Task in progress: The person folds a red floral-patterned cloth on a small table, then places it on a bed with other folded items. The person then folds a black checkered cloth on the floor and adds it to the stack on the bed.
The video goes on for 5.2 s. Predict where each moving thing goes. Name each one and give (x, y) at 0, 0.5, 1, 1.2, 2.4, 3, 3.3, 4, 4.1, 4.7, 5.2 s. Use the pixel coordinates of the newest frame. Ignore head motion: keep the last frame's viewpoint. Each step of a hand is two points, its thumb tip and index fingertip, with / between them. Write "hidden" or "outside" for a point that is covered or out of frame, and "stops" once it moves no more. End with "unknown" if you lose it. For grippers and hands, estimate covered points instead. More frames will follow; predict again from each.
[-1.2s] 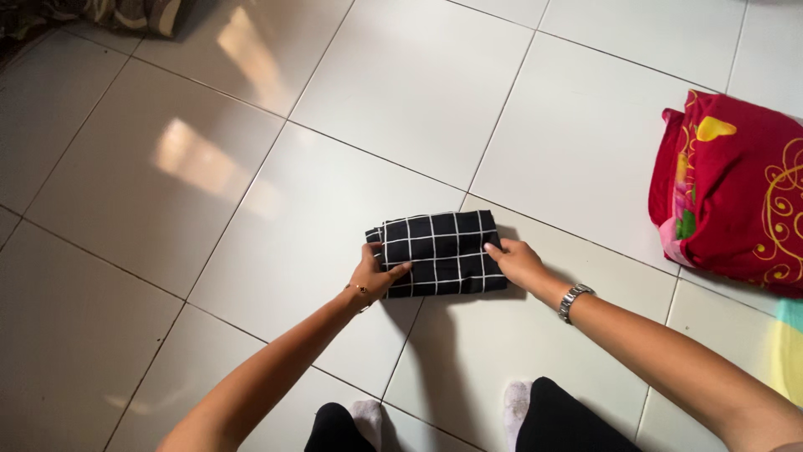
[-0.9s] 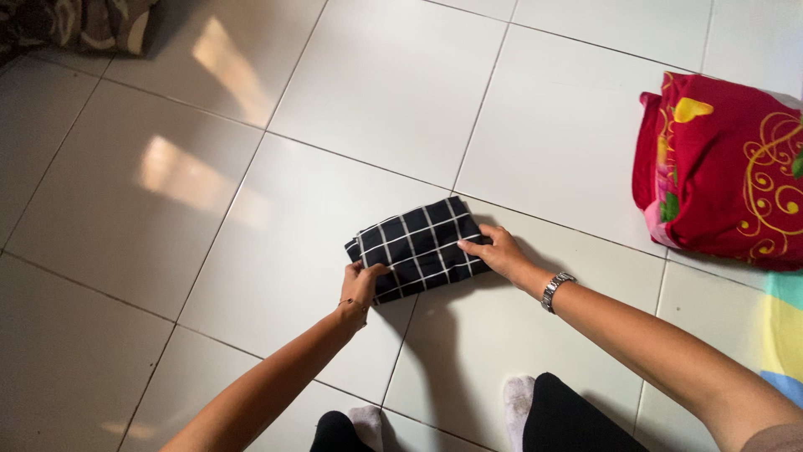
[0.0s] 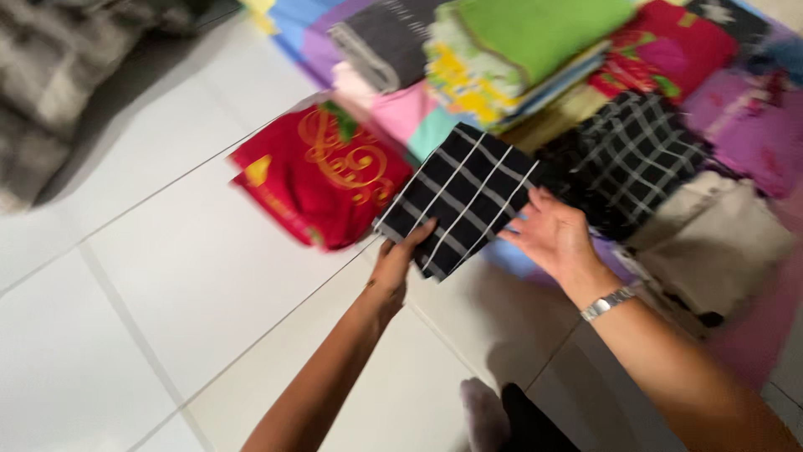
folded black checkered cloth: (457, 198) (634, 214) (504, 222) stops
left hand: (429, 229)/(422, 227) (587, 241)/(555, 207) (451, 209)/(456, 208) (410, 198)/(425, 197) (234, 150)/(290, 85) (284, 147)/(340, 110) (289, 151)/(343, 114) (290, 155)/(343, 118) (290, 156)/(342, 119) (283, 157)/(335, 119) (282, 156)/(333, 118)
right hand: (534, 200)/(528, 184) (666, 233)/(683, 222) (683, 254)/(693, 245) (660, 239)/(658, 236) (721, 180)/(674, 155) (704, 184)/(659, 161) (695, 182)/(651, 160) (676, 182)/(636, 161) (674, 181)/(635, 161) (667, 179)/(628, 160) (665, 186)/(627, 168)

